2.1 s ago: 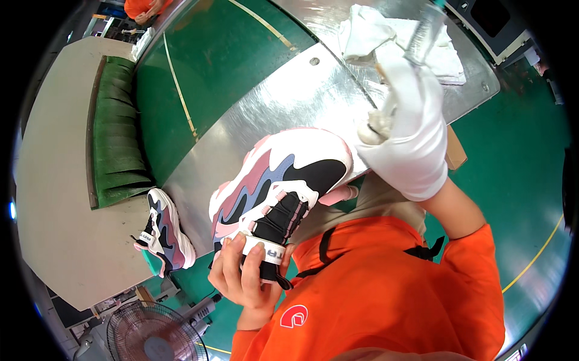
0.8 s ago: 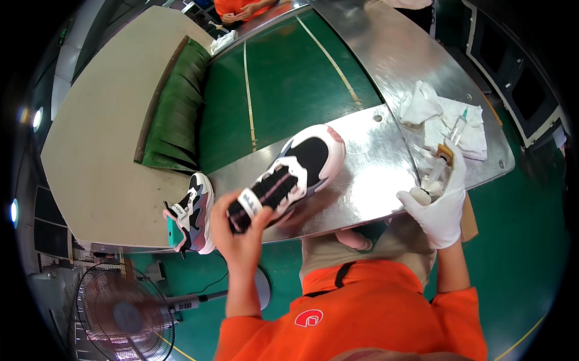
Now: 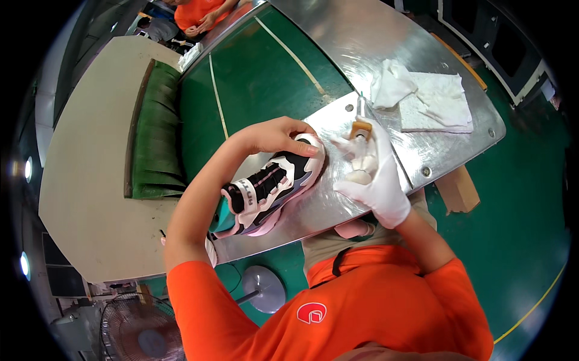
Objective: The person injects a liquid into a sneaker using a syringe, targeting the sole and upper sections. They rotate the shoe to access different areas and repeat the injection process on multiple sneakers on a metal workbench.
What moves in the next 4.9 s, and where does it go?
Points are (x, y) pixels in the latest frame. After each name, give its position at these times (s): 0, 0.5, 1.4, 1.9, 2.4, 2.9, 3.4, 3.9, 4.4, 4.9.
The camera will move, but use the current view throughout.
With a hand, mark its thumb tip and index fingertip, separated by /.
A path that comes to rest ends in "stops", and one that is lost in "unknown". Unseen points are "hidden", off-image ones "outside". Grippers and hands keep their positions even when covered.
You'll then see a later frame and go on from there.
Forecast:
white, pink and black sneaker: (270, 188) (239, 227) (263, 209) (263, 207) (255, 206) (268, 203) (291, 204) (302, 206) stops
clear syringe with green tip and orange flange: (361, 126) (295, 96) (375, 135) (313, 139) (311, 134) (319, 140) (335, 162) (355, 185) (371, 206) (386, 223)
left hand: (314, 153)/(313, 143) (262, 200)/(257, 165) (241, 168)/(237, 122) (242, 163)/(239, 118) (224, 166)/(223, 120) (215, 170)/(214, 130) (218, 168)/(224, 136) (220, 165)/(232, 137) (219, 160)/(234, 137) (218, 163)/(228, 140)
right hand: (334, 189)/(358, 119) (309, 204)/(309, 76) (518, 229)/(382, 109) (495, 184)/(315, 117) (460, 107)/(325, 111) (417, 109)/(332, 117) (419, 158)/(353, 154) (427, 197)/(369, 184) (437, 223)/(385, 199) (445, 258)/(401, 220)

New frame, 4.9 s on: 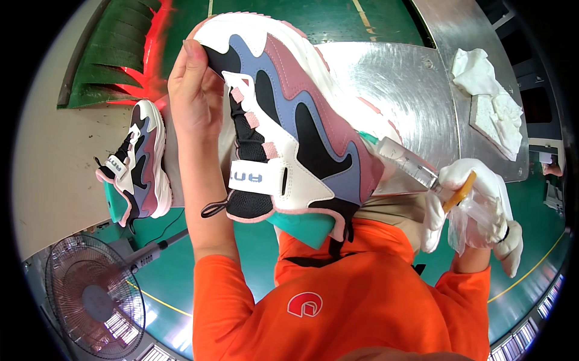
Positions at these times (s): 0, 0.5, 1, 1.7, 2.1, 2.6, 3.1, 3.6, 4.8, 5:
white, pink and black sneaker: (289, 131) (290, 127) (281, 129) (255, 123) (249, 114) (247, 139) (253, 150) (256, 147) (300, 171) (307, 168)
clear syringe with green tip and orange flange: (421, 171) (426, 176) (424, 168) (417, 157) (414, 147) (412, 148) (406, 143) (407, 141) (412, 147) (410, 148)
left hand: (190, 39)/(214, 22) (193, 43)/(215, 33) (191, 48)/(217, 52) (164, 81)/(191, 62) (183, 81)/(180, 78) (187, 156)/(196, 147) (197, 201)/(219, 200) (201, 201)/(226, 201) (307, 274)/(309, 254) (315, 274)/(319, 255)
right hand: (498, 234)/(436, 174) (497, 232)/(442, 178) (497, 213)/(430, 166) (466, 223)/(409, 162) (462, 221)/(413, 152) (453, 208)/(406, 151) (447, 201)/(405, 152) (442, 186)/(408, 147) (471, 177)/(405, 152) (464, 188)/(413, 156)

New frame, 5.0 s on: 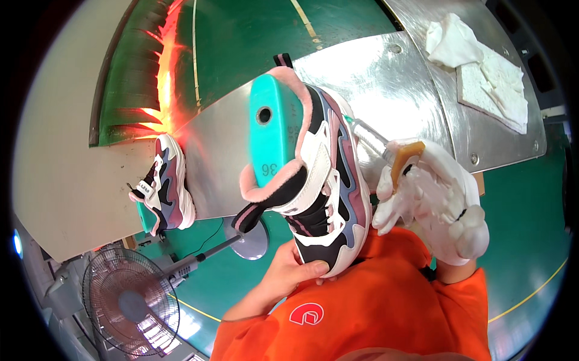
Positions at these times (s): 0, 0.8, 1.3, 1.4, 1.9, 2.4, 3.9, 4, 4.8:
white, pink and black sneaker: (312, 171) (305, 169) (274, 158) (271, 160) (262, 158) (256, 145) (243, 148) (241, 147) (234, 145)
clear syringe with green tip and orange flange: (380, 144) (385, 171) (424, 149) (403, 113) (401, 88) (398, 90) (457, 48) (457, 47) (490, 73)
left hand: (327, 265)/(332, 249) (296, 262)/(316, 247) (233, 232)/(264, 225) (230, 235)/(264, 228) (200, 195)/(200, 178) (234, 142)/(218, 91) (214, 181)/(175, 163) (216, 185)/(175, 167) (191, 182)/(165, 171)
right hand: (435, 175)/(391, 150) (454, 279)/(397, 163) (391, 247)/(421, 140) (381, 217)/(383, 134) (378, 164)/(366, 98) (375, 176)/(370, 112) (290, 121)/(370, 40) (284, 117)/(368, 39) (429, 113)/(492, 41)

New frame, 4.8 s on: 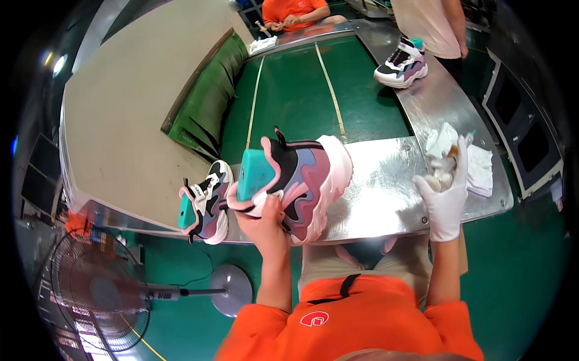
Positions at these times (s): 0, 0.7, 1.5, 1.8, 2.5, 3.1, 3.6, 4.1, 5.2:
white, pink and black sneaker: (297, 185) (291, 172) (269, 122) stops
white, pink and black sneaker: (403, 66) (403, 66) (403, 66) (400, 65) (354, 115) (360, 183) (327, 197) (319, 199) (313, 197)
clear syringe with green tip and orange flange: (452, 155) (452, 171) (455, 175) (452, 176) (448, 173) (467, 180) (478, 183) (429, 185) (350, 172)
left hand: (271, 194)/(241, 183) (265, 164)/(245, 157) (317, 81)/(298, 56) (399, 76)/(387, 70) (355, 140)/(325, 123) (339, 160)/(346, 116) (306, 227)/(308, 200) (312, 236)/(317, 228) (317, 229)/(322, 224)
right hand: (419, 180)/(456, 138) (423, 194)/(454, 164) (421, 202)/(457, 172) (413, 202)/(452, 173) (419, 204)/(449, 167) (452, 212)/(465, 177) (473, 229)/(479, 182) (482, 177)/(460, 159) (382, 137)/(358, 175)

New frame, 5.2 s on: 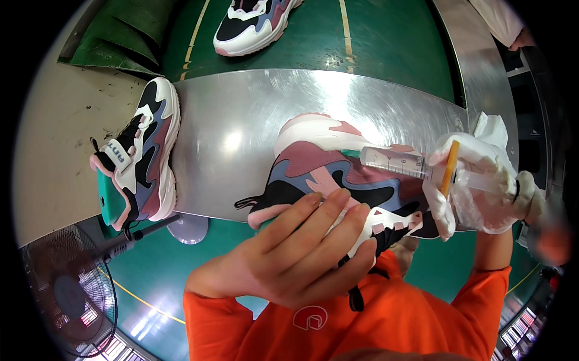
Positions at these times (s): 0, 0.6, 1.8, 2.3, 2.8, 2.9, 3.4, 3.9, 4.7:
white, pink and black sneaker: (339, 176) (346, 179) (353, 183) (362, 188) (382, 193) (386, 195) (378, 207) (403, 217) (408, 220)
clear syringe with green tip and orange flange: (421, 167) (438, 176) (465, 192) (476, 199) (483, 212) (479, 214) (472, 222) (466, 233) (465, 244)
left hand: (347, 245)/(359, 244) (347, 243)/(359, 242) (336, 234)/(353, 237) (330, 235)/(345, 233) (332, 234)/(345, 230) (336, 240)/(347, 229) (338, 263)/(339, 254) (347, 261)/(341, 257) (342, 260)/(343, 255)
right hand: (511, 181)/(418, 162) (512, 182)/(433, 171) (546, 210)/(482, 177) (550, 217)/(481, 184) (539, 236)/(482, 206) (528, 247)/(476, 207) (510, 251)/(477, 219) (496, 276)/(469, 232) (488, 302)/(463, 240)

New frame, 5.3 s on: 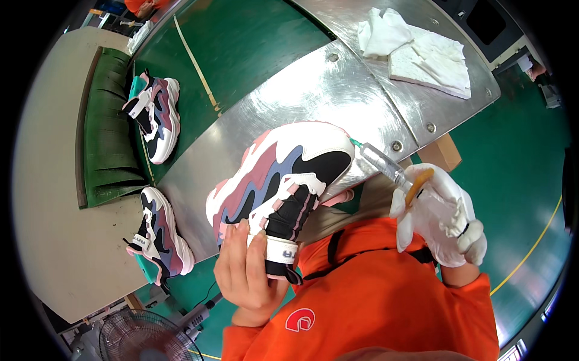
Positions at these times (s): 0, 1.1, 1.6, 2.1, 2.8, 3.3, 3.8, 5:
white, pink and black sneaker: (278, 191) (268, 149) (258, 145) (258, 143) (289, 185) (291, 181) (291, 179) (292, 174)
clear syringe with green tip and orange flange: (396, 174) (369, 152) (367, 143) (371, 141) (405, 101) (385, 85) (376, 101) (435, 108)
left hand: (289, 243)/(254, 233) (244, 177)/(218, 156) (213, 142)/(202, 127) (209, 134)/(202, 123) (300, 236)/(266, 232) (297, 235)/(265, 227) (291, 231)/(260, 219) (296, 227)/(257, 214)
right hand: (469, 252)/(396, 172) (418, 256)/(394, 189) (417, 251)/(370, 152) (416, 248)/(380, 165) (386, 193)/(401, 104) (392, 147)/(369, 108) (382, 162)/(359, 120) (467, 158)/(430, 107)

